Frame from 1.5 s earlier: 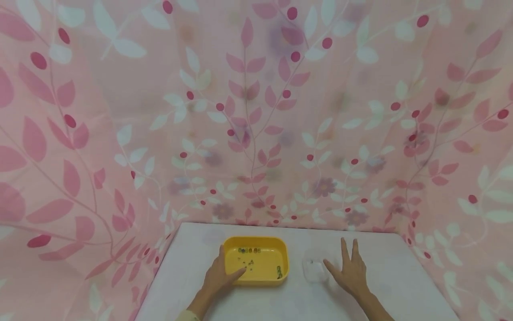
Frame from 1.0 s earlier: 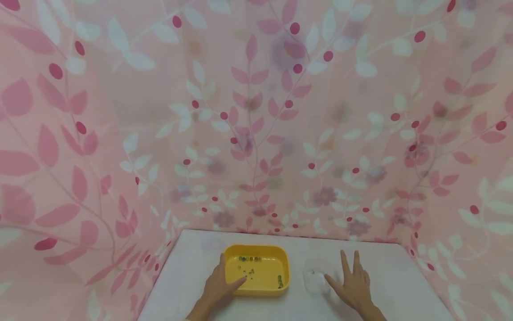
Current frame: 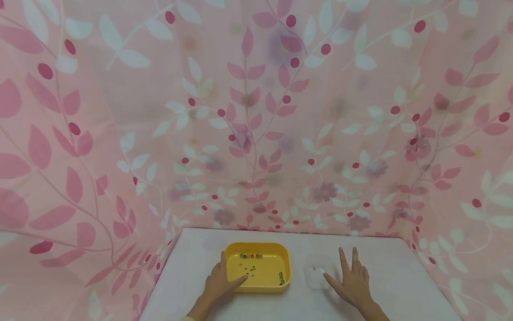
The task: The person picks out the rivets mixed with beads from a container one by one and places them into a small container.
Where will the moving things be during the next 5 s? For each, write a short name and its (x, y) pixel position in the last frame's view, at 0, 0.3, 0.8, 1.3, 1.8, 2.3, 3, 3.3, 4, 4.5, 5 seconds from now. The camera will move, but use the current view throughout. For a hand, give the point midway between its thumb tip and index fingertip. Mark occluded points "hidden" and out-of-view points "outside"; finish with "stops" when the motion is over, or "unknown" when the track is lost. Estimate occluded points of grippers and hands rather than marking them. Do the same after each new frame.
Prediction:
right hand: (331, 263) (332, 263) (331, 264) (328, 262) (320, 258) (305, 257) (293, 259) (288, 258) (278, 262) (274, 263) (272, 264)

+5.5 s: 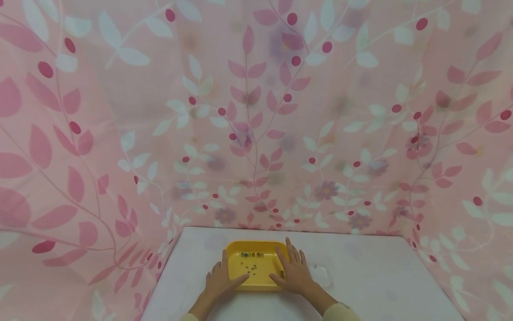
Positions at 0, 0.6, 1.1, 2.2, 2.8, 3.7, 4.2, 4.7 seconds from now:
right hand: (271, 262) (269, 263) (267, 262) (260, 262) (257, 262) (254, 261) stops

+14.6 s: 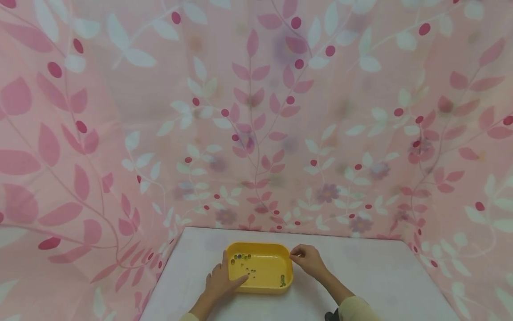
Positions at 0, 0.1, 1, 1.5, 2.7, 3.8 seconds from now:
small metal rivet: (290, 256) (293, 256) (307, 258) (312, 260) (317, 263) (319, 266)
right hand: (289, 258) (291, 258) (307, 260) (312, 261) (318, 264) (320, 267)

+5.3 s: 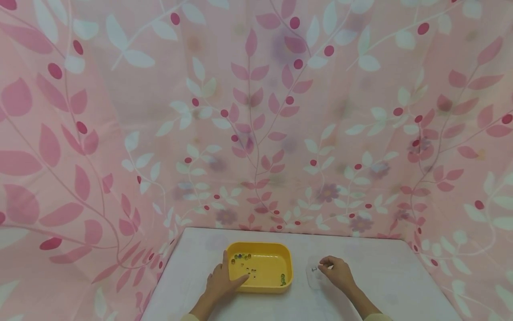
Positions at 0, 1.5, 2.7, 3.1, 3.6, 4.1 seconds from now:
right hand: (319, 268) (321, 273) (335, 258) (329, 259) (318, 256) (302, 254)

